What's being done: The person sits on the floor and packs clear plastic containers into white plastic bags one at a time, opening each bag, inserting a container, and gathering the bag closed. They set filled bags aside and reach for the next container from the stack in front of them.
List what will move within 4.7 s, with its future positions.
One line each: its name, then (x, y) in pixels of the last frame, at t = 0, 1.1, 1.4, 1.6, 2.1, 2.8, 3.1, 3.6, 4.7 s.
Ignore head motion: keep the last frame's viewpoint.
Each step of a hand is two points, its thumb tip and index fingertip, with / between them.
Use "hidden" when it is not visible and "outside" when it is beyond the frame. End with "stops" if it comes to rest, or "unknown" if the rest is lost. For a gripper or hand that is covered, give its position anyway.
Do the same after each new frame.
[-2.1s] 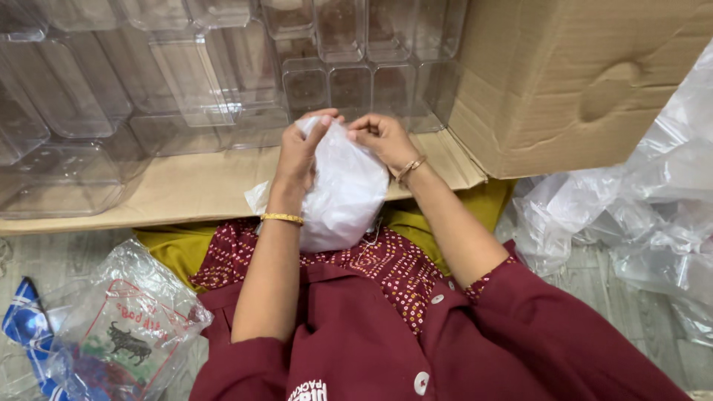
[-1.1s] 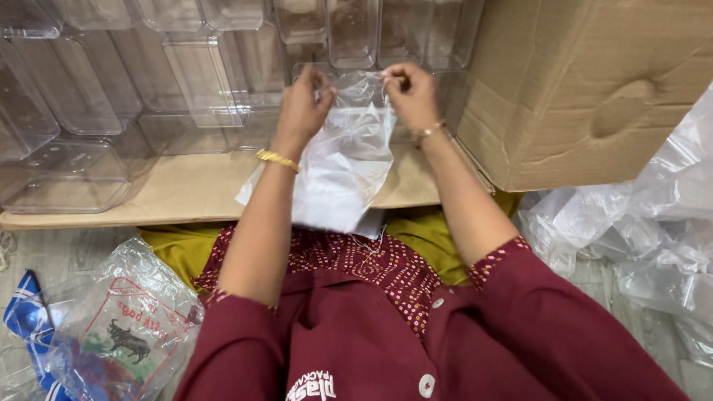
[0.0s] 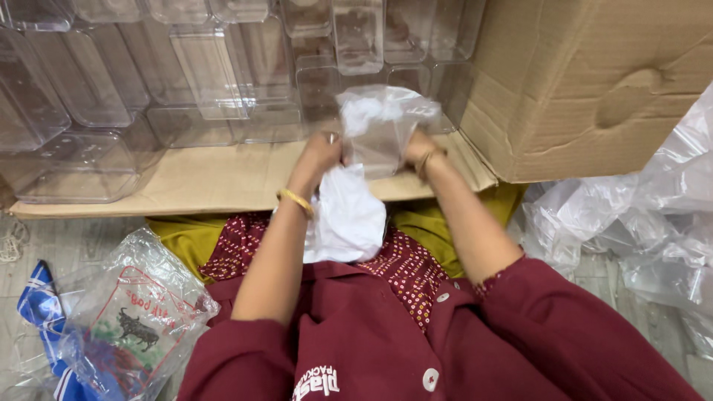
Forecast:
bunch of white plastic bags: (345, 217) (353, 221) (348, 213) (350, 209) (350, 210) (350, 218) (344, 224) (322, 199) (331, 209)
thin translucent plastic bag: (381, 125) (664, 128) (707, 107) (700, 130) stops
clear plastic container: (374, 143) (676, 137) outside hidden hidden hidden hidden hidden hidden
thin translucent plastic bag: hidden hidden hidden hidden hidden (357, 176) (360, 179) (327, 133) (358, 129)
clear plastic container: (319, 96) (319, 96) (319, 96) (319, 96) (319, 96) (319, 96) (319, 96) (316, 73) (349, 135)
left hand: (344, 135)/(346, 143) (353, 157)/(363, 131) (334, 142)/(348, 134) (326, 134)/(343, 131) (324, 132)/(343, 129) (342, 139)/(340, 139) (323, 129)/(327, 141) (289, 88)/(287, 66) (318, 102)/(329, 109)
right hand: (389, 128)/(386, 123) (709, 160)/(695, 145) outside (550, 110)/(545, 109) (368, 157)/(366, 149) (377, 143)/(374, 141) (388, 129)/(383, 146) (347, 79)/(335, 50) (374, 90)/(370, 94)

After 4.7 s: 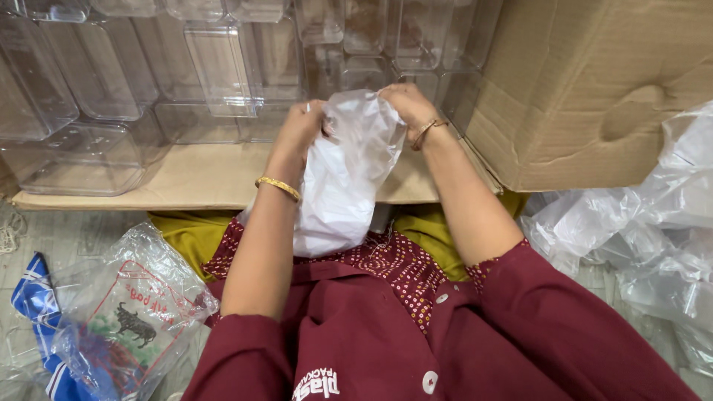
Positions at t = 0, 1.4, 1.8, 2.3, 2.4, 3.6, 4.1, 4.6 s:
bunch of white plastic bags: (332, 212) (344, 220) (353, 216) (354, 215) (354, 216) (342, 201) (339, 224) (340, 228)
thin translucent plastic bag: (362, 134) outside (712, 150) stops
clear plastic container: (356, 139) outside hidden hidden hidden hidden hidden hidden
clear plastic container: (417, 85) (417, 85) (417, 85) (417, 85) (417, 85) (417, 85) (378, 121) (382, 143)
thin translucent plastic bag: hidden hidden hidden hidden hidden (361, 133) (377, 148) (371, 106)
left hand: (325, 106)/(334, 113) (353, 163)/(363, 149) (344, 145)/(357, 147) (355, 153)/(358, 149) (355, 153)/(355, 151) (333, 89)/(330, 86) (335, 107)/(339, 102) (337, 154)/(337, 147)
right hand: (380, 96)/(375, 100) outside (459, 122)/(457, 105) (374, 162)/(371, 160) (374, 161)/(370, 160) (391, 102)/(380, 77) (393, 108)/(389, 100) (387, 151)/(388, 140)

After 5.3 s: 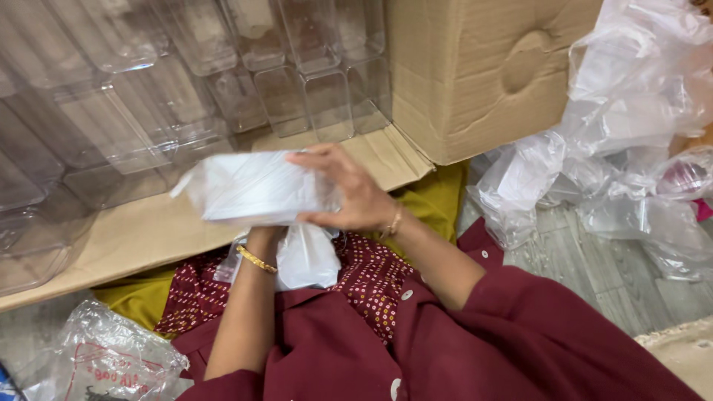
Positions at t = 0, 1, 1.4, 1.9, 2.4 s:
bunch of white plastic bags: (305, 256) (300, 250) (300, 246) (310, 208) (318, 208)
bagged plastic container: (521, 184) (531, 172) (558, 165) (544, 182) (544, 182)
left hand: (298, 177)/(301, 159) (303, 165)/(312, 165) (297, 161)/(304, 159) (264, 118)/(283, 123) (293, 140)/(295, 134)
right hand: (306, 214)/(304, 147) (487, 197)/(516, 166) (528, 157)/(577, 144) (386, 125)/(380, 117) (324, 146)/(323, 143)

